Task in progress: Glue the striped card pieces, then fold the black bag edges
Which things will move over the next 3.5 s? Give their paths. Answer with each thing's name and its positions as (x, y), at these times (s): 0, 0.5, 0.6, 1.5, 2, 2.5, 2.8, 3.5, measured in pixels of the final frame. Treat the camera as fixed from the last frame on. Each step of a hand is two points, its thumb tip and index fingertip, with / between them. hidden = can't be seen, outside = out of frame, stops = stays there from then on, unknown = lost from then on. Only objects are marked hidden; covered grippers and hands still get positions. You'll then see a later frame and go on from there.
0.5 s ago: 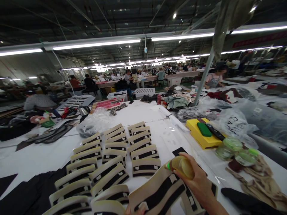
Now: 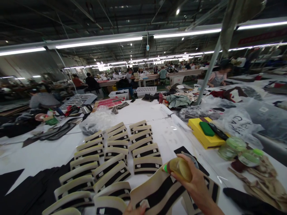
glue bottle with green cap: (179, 169) (175, 172) (182, 167) (199, 168) (215, 165) (236, 173) (235, 170) (229, 169)
beige card piece with black stripes: hidden (158, 192) (161, 192) (152, 180) (149, 180) (146, 178) stops
beige card piece with black stripes: (193, 202) (193, 202) (193, 202) (193, 202) (193, 202) (189, 178) (193, 177) hidden
right hand: (174, 169)/(178, 155) (170, 174)/(174, 159) (183, 165)/(182, 156) (200, 166)/(199, 158) (218, 162)/(214, 157) (241, 171)/(237, 165) (239, 168)/(235, 163) (234, 167)/(230, 162)

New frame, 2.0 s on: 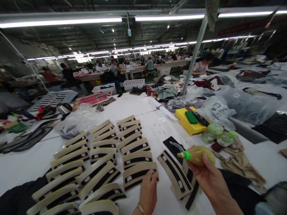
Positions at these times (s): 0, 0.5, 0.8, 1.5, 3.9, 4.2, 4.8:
glue bottle with green cap: (199, 156) (217, 161) (216, 158) (211, 158) (157, 186) (163, 176) (143, 199)
beige card piece with black stripes: (175, 173) (174, 170) (177, 170) hidden hidden (151, 193) (151, 189)
left hand: (153, 186)/(157, 173) (195, 202)/(193, 192) (190, 194)/(192, 193) unknown
right hand: (201, 153)/(198, 148) (221, 159)/(218, 151) (220, 156)/(215, 150) (216, 157)/(212, 150) (150, 187)/(157, 164) (153, 180)/(161, 158) (139, 198)/(144, 171)

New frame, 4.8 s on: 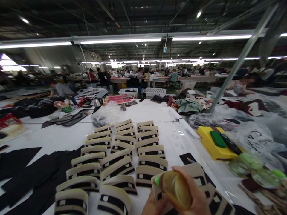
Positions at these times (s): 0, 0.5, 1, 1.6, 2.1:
glue bottle with green cap: (176, 189) (180, 181) (185, 176) (173, 184) (177, 182)
beige card piece with black stripes: (179, 186) (172, 192) (172, 191) (173, 191) (172, 194)
right hand: (172, 187)/(177, 167) (173, 182)/(178, 165) (176, 177)/(181, 163) (166, 183)/(172, 165) (167, 184)/(173, 165)

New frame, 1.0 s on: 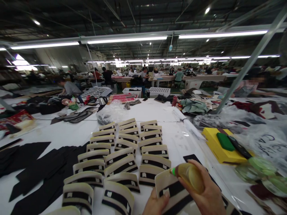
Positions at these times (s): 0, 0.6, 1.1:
glue bottle with green cap: (190, 177) (178, 184) (181, 182)
right hand: (180, 177)/(186, 163) (170, 183)/(176, 165) (172, 184)/(178, 165)

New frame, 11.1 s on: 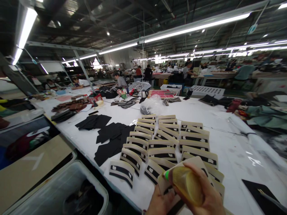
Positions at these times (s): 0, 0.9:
glue bottle with green cap: (186, 185) (197, 183)
right hand: (177, 185)/(182, 166) (189, 181)/(195, 164)

